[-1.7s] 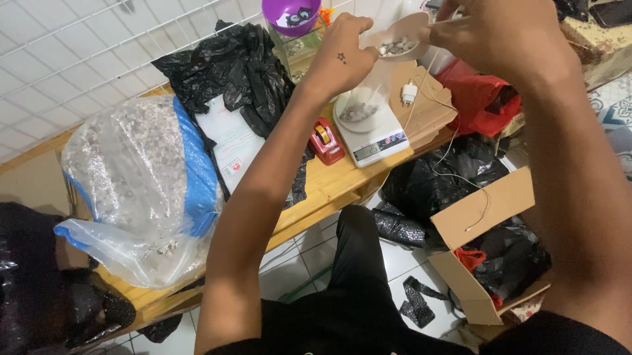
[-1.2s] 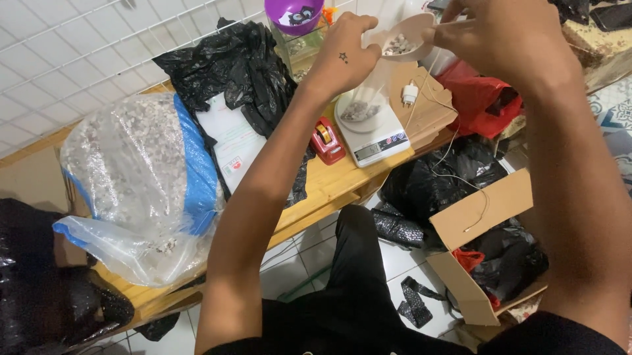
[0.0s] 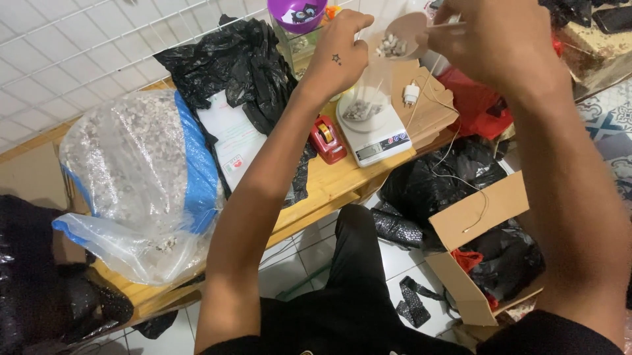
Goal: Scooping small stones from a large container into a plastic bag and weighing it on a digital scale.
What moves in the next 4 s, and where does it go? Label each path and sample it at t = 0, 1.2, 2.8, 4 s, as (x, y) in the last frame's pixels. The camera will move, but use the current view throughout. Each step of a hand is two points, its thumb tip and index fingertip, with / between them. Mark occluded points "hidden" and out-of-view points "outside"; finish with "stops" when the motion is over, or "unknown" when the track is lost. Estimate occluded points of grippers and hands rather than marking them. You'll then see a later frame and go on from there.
beige plastic scoop: (406, 37) (405, 34) (410, 11) (148, 246)
left hand: (359, 41)/(370, 15) (375, 42)/(381, 33) (322, 83)/(321, 48) (110, 266)/(116, 250)
right hand: (427, 37)/(441, 27) (425, 38)/(441, 27) (432, 11)/(439, 16) (183, 237)/(178, 233)

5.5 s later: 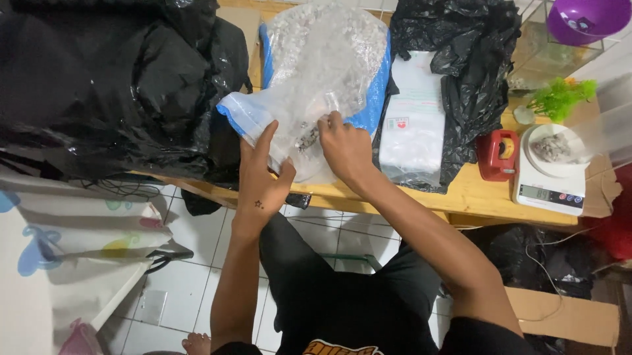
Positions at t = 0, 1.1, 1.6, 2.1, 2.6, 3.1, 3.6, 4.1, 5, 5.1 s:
beige plastic scoop: (320, 110) (304, 144) (312, 144) (323, 144) (326, 156) (352, 159) (378, 152) (417, 157) outside outside
left hand: (286, 161)/(274, 122) (287, 148)/(271, 110) (286, 151)/(268, 111) (293, 147)/(273, 107) (296, 141)/(275, 105) (298, 137)/(267, 104) (297, 144)/(261, 108) (365, 163)/(363, 132) outside outside
right hand: (330, 131)/(329, 124) (308, 150)/(307, 150) (330, 143)/(330, 156) (346, 147)/(348, 164) (350, 157)/(354, 172) (379, 157)/(376, 175) (403, 156)/(399, 174) (447, 162)/(441, 179) outside outside

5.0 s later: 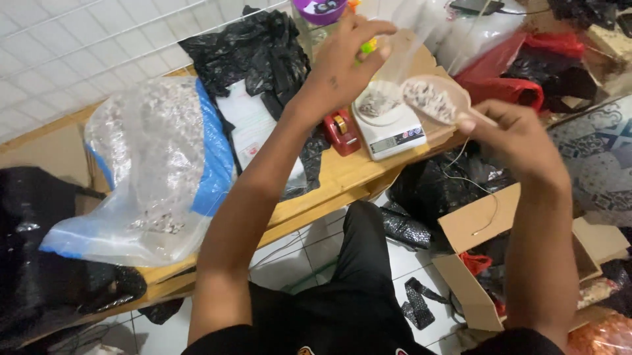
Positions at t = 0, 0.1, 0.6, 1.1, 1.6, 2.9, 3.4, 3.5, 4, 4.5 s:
beige plastic scoop: (437, 101) (454, 82) (445, 24) (435, 28) (431, 33) stops
left hand: (385, 49)/(393, 30) (402, 34)/(408, 22) (408, 44)/(403, 40) (404, 45)/(398, 9) (395, 36)/(397, 7) (394, 37)/(397, 8) (396, 36)/(403, 5) (399, 36)/(404, 7) (393, 39)/(405, 9) (399, 37)/(408, 7)
right hand: (463, 127)/(459, 129) (480, 108)/(477, 114) (466, 41)/(473, 58) (456, 28)/(461, 52) (443, 29)/(465, 53) (443, 32)/(465, 41) (447, 33)/(462, 34) (446, 34)/(466, 37) (445, 37)/(462, 35) (450, 34)/(467, 35)

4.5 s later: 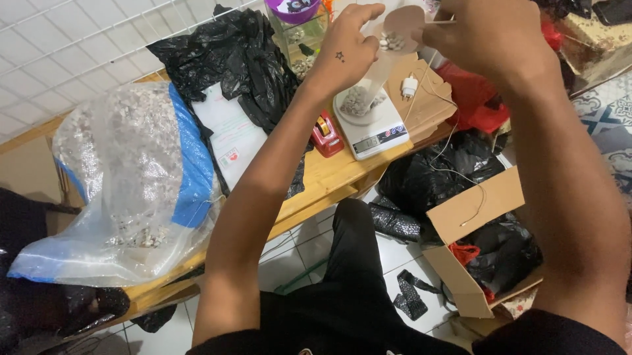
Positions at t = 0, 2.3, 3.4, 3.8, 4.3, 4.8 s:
beige plastic scoop: (404, 29) (191, 209) (147, 207) (151, 203) (152, 230) (168, 235)
small clear plastic bag: (366, 83) (381, 75) stops
large clear and blue sack of stones: (129, 180) (129, 180) (129, 180) (129, 180) (142, 178) (140, 178)
right hand: (424, 31)/(442, 30) (219, 212)/(218, 198) (172, 219)/(164, 214) (185, 214)/(182, 211) (178, 236)/(176, 230) (176, 227)/(187, 231)

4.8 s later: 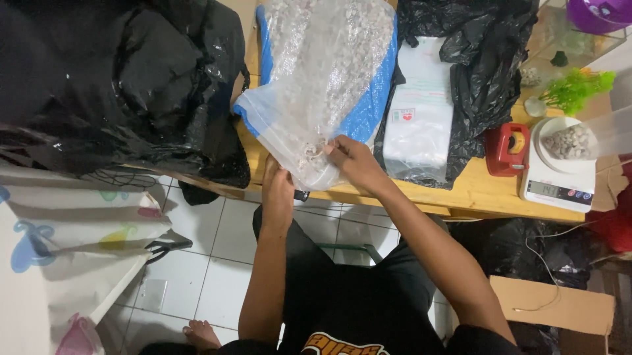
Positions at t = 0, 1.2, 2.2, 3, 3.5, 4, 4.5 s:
beige plastic scoop: (314, 151) (405, 168) outside outside outside outside outside
left hand: (283, 163)/(281, 145) (317, 171)/(299, 155) outside outside outside outside outside
right hand: (328, 149)/(329, 158) (434, 180)/(431, 189) outside outside outside outside outside

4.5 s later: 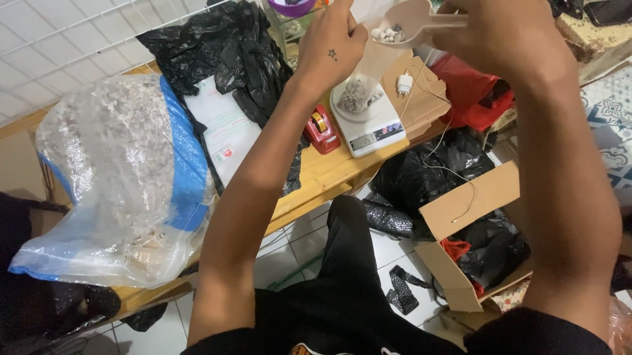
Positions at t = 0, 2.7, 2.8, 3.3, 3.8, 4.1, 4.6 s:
beige plastic scoop: (405, 24) (361, 16) (314, 56) (159, 230) hidden hidden hidden
left hand: (356, 28)/outside (280, 77)/(278, 53) (227, 118)/(226, 96) (89, 266)/(52, 265) (95, 282)/(40, 275) (82, 295)/(33, 289) (121, 255)/(91, 248)
right hand: (429, 33)/outside (381, 33)/(398, 24) (347, 68)/(361, 55) (195, 226)/(177, 216) (160, 230)/(155, 226) (159, 213)/(155, 213) (175, 232)/(164, 224)

